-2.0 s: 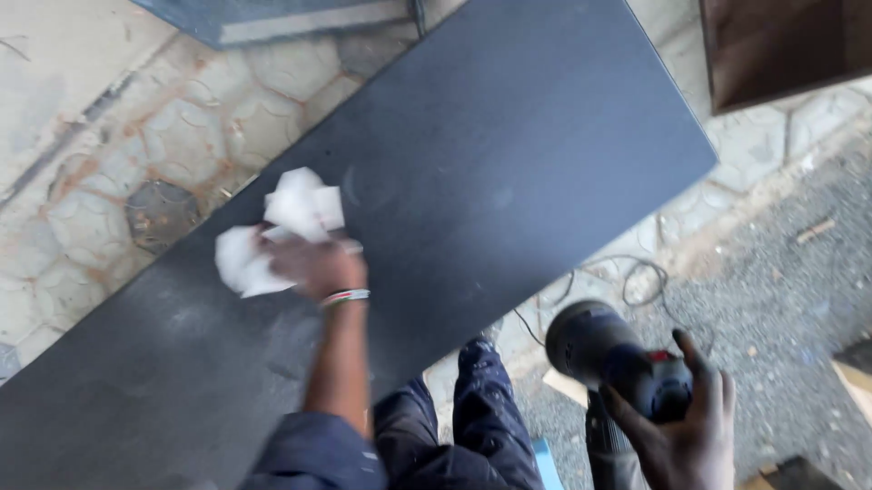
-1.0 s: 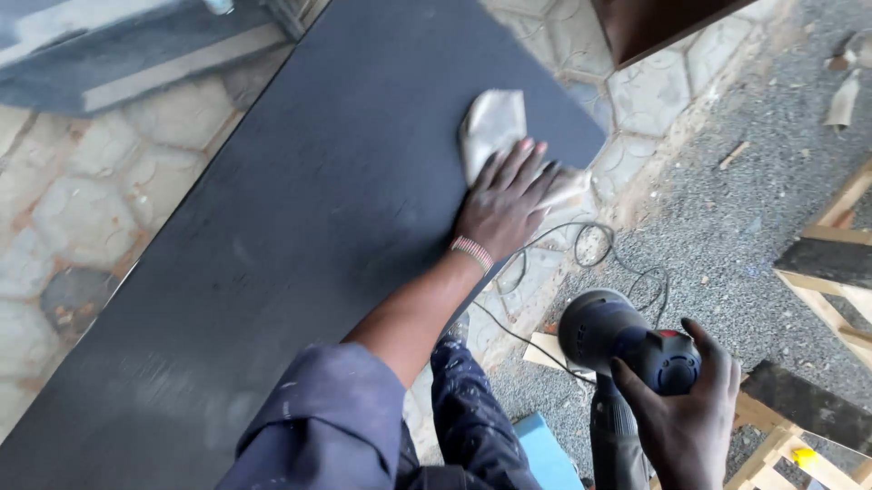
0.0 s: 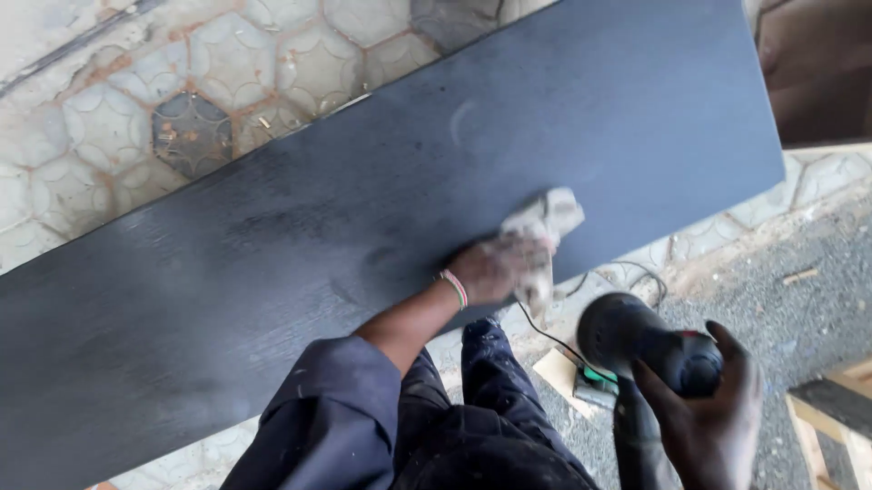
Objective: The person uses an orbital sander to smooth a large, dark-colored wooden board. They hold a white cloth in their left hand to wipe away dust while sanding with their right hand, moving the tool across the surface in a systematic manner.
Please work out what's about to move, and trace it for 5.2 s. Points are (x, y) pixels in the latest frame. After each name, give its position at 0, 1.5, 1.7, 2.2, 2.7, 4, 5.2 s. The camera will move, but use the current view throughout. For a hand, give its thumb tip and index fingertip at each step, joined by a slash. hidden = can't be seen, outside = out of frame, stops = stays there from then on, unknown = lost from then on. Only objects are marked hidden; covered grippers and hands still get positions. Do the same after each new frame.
white cloth: (537, 242) (506, 246) (500, 251) (361, 270) (398, 277) (393, 285) (383, 280)
dark orbital sander: (643, 357) (664, 363) (661, 368) (600, 327) (526, 311) (572, 302) (570, 309)
left hand: (510, 264)/(542, 250) (552, 278)/(562, 251) (544, 283)/(556, 260) (424, 244)/(410, 230) (450, 237)/(400, 260) (452, 238)/(404, 262) (500, 270)/(455, 264)
right hand: (641, 368)/(714, 323) (652, 378)/(735, 345) (647, 381)/(727, 348) (585, 351)/(627, 310) (514, 347)/(541, 302) (565, 333)/(599, 293) (567, 332)/(602, 297)

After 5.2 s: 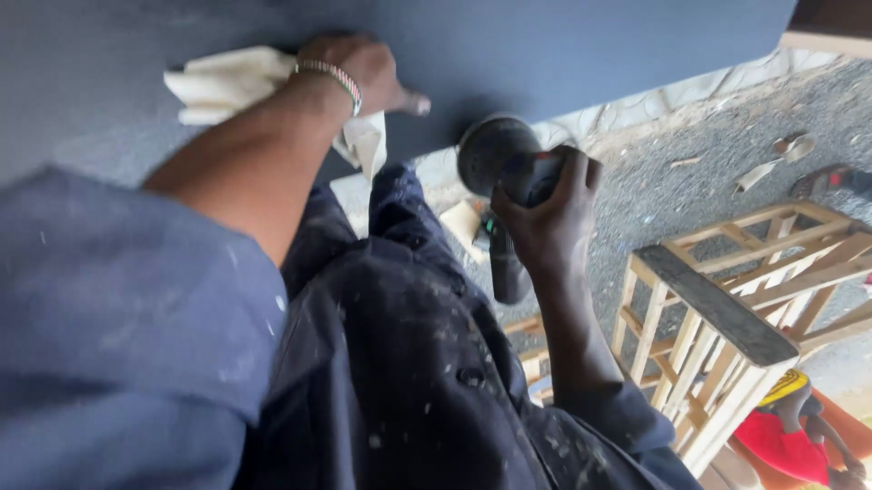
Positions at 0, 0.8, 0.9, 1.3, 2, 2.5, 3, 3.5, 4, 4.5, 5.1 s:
dark orbital sander: (510, 169) (485, 151) (513, 148) (477, 155) (454, 154) (536, 146) (473, 147) (504, 146) (514, 150) (462, 151) (533, 150)
left hand: (432, 106)/(372, 87) (420, 64)/(356, 94) (422, 64)/(358, 96) stops
right hand: (501, 195)/(550, 160) (471, 191)/(517, 149) (500, 179)/(550, 141) (467, 193)/(515, 150) (442, 199)/(481, 154) (526, 171)/(580, 138) (461, 189)/(509, 143) (493, 180)/(535, 144) (502, 186)/(554, 144) (447, 196)/(489, 149) (519, 174)/(573, 140)

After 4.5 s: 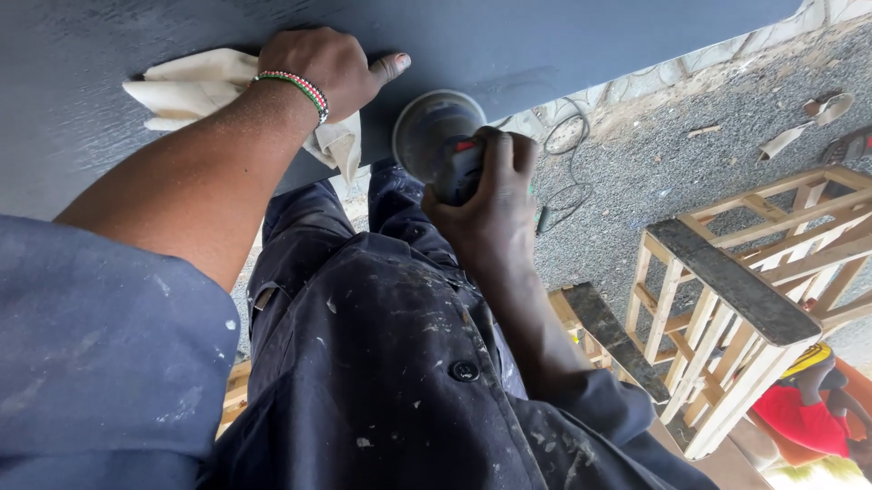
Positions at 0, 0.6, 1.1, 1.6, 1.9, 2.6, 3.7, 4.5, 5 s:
white cloth: (240, 98) (240, 96) (237, 94) (236, 93) (238, 90) (295, 119) (201, 54) outside outside
dark orbital sander: (448, 147) (523, 141) (534, 117) (544, 88) (554, 80) (475, 126) (598, 193) (471, 142) (428, 101)
left hand: (412, 53)/(340, 91) (413, 52)/(339, 90) (410, 49)/(339, 87) (411, 47)/(340, 90) (414, 46)/(341, 87) (379, 35)/(318, 81) (274, 72)/(234, 18) outside outside
right hand: (434, 194)/(476, 143) (510, 168)/(567, 130) (527, 150)/(580, 110) (538, 111)/(604, 75) (539, 101)/(609, 70) (464, 164)/(505, 124) (583, 221)/(643, 190) (454, 175)/(533, 128) (406, 139)/(492, 93)

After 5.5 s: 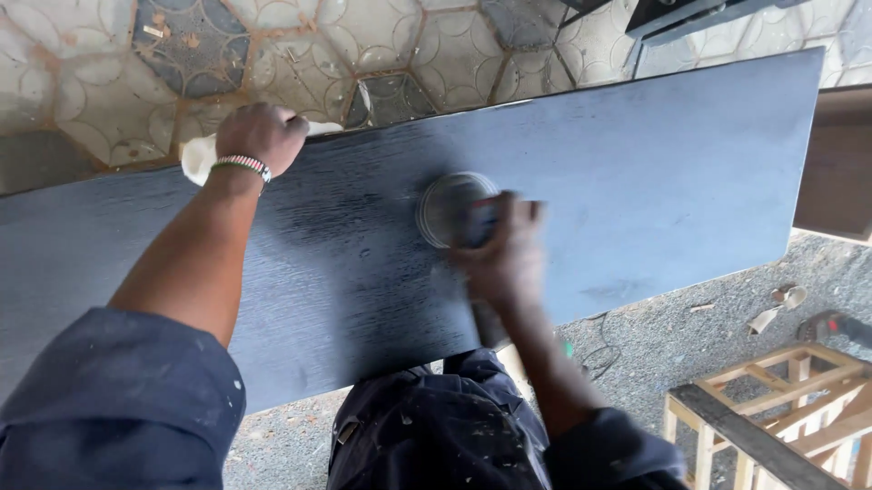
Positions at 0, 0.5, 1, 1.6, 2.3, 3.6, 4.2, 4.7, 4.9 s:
white cloth: (243, 147) (254, 149) (256, 148) (246, 149) (310, 143) (316, 147) stops
dark orbital sander: (466, 220) (527, 151) (385, 192) (552, 183) (470, 181) (502, 167) (558, 160) (514, 190) (592, 181)
left hand: (300, 125)/(295, 140) (338, 122)/(311, 126) (326, 108)/(309, 131) (334, 113)/(305, 128) (385, 106)/(363, 115) (395, 112)/(367, 125) (394, 111)/(370, 126) (385, 107)/(365, 118) (386, 107)/(368, 99)
right hand: (459, 249)/(496, 208) (528, 156)/(570, 133) (377, 227)/(407, 189) (564, 187)/(604, 169) (460, 198)/(504, 161) (502, 171)/(532, 158) (563, 159)/(605, 140) (512, 207)/(548, 172) (614, 178)/(649, 161)

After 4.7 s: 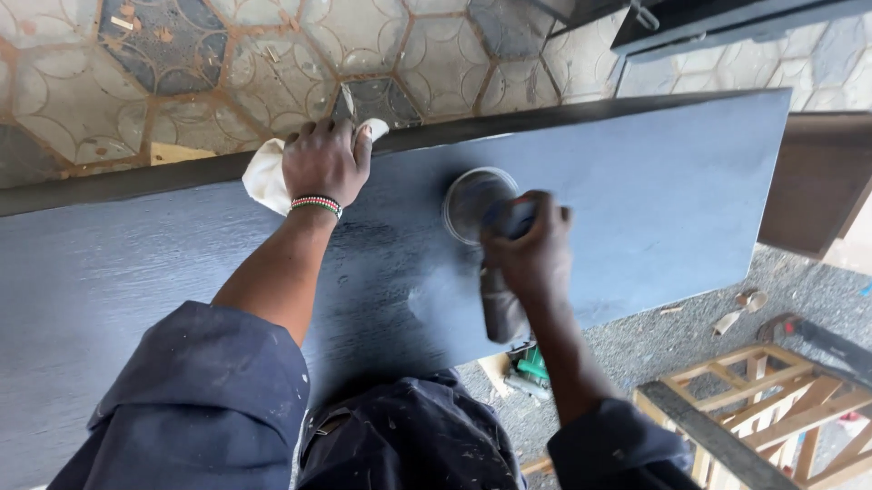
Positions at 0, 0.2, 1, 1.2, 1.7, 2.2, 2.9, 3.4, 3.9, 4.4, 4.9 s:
white cloth: (297, 166) (299, 164) (304, 148) (305, 148) (299, 139) (435, 293) (581, 115) (478, 165) (495, 290) (474, 345) (209, 174)
dark orbital sander: (492, 220) (568, 211) (500, 222) (570, 207) (418, 258) (635, 277) (666, 352) (614, 320) (638, 343) (596, 336) (379, 296)
left hand: (367, 129)/(347, 138) (368, 129)/(349, 120) (340, 120)/(335, 98) (353, 125)/(339, 101) (314, 119)/(305, 109) (445, 311)/(455, 309) (569, 166)/(587, 136) (482, 209)/(459, 185) (462, 291)/(475, 279) (464, 341)/(480, 327) (241, 180)/(217, 167)
right hand: (489, 238)/(526, 204) (589, 211)/(623, 196) (491, 237)/(530, 205) (578, 206)/(614, 194) (407, 300)/(423, 249) (627, 285)/(667, 271) (668, 372)/(702, 353) (624, 346)/(655, 316) (644, 369)/(683, 338) (599, 360)/(647, 333) (357, 329)/(400, 291)

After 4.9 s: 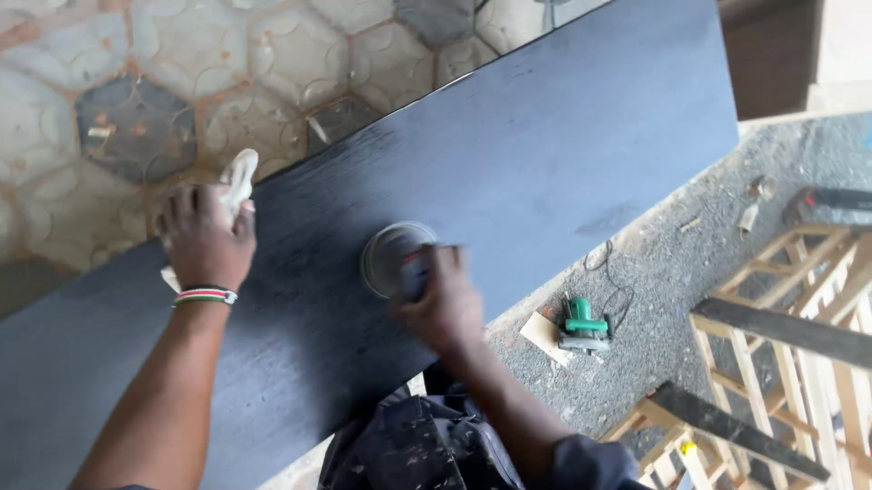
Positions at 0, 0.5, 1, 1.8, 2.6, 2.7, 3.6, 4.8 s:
white cloth: (218, 211) (265, 213) (244, 233) (265, 312) (284, 316) (284, 316) (270, 340) (270, 337)
dark orbital sander: (407, 265) (487, 190) (406, 247) (394, 284) (477, 187) (476, 189) (393, 264) (413, 229)
left hand: (248, 210)/(222, 203) (279, 192)/(259, 222) (257, 219)/(242, 225) (285, 261)/(275, 279) (399, 287)/(378, 240) (386, 297)/(361, 250) (278, 273)/(263, 334) (261, 260)/(290, 309)
right hand: (399, 303)/(425, 255) (472, 205)/(513, 172) (391, 282)/(422, 240) (377, 328)/(406, 278) (483, 190)/(510, 164) (482, 194)/(510, 168) (386, 298)/(411, 252) (419, 233)/(440, 198)

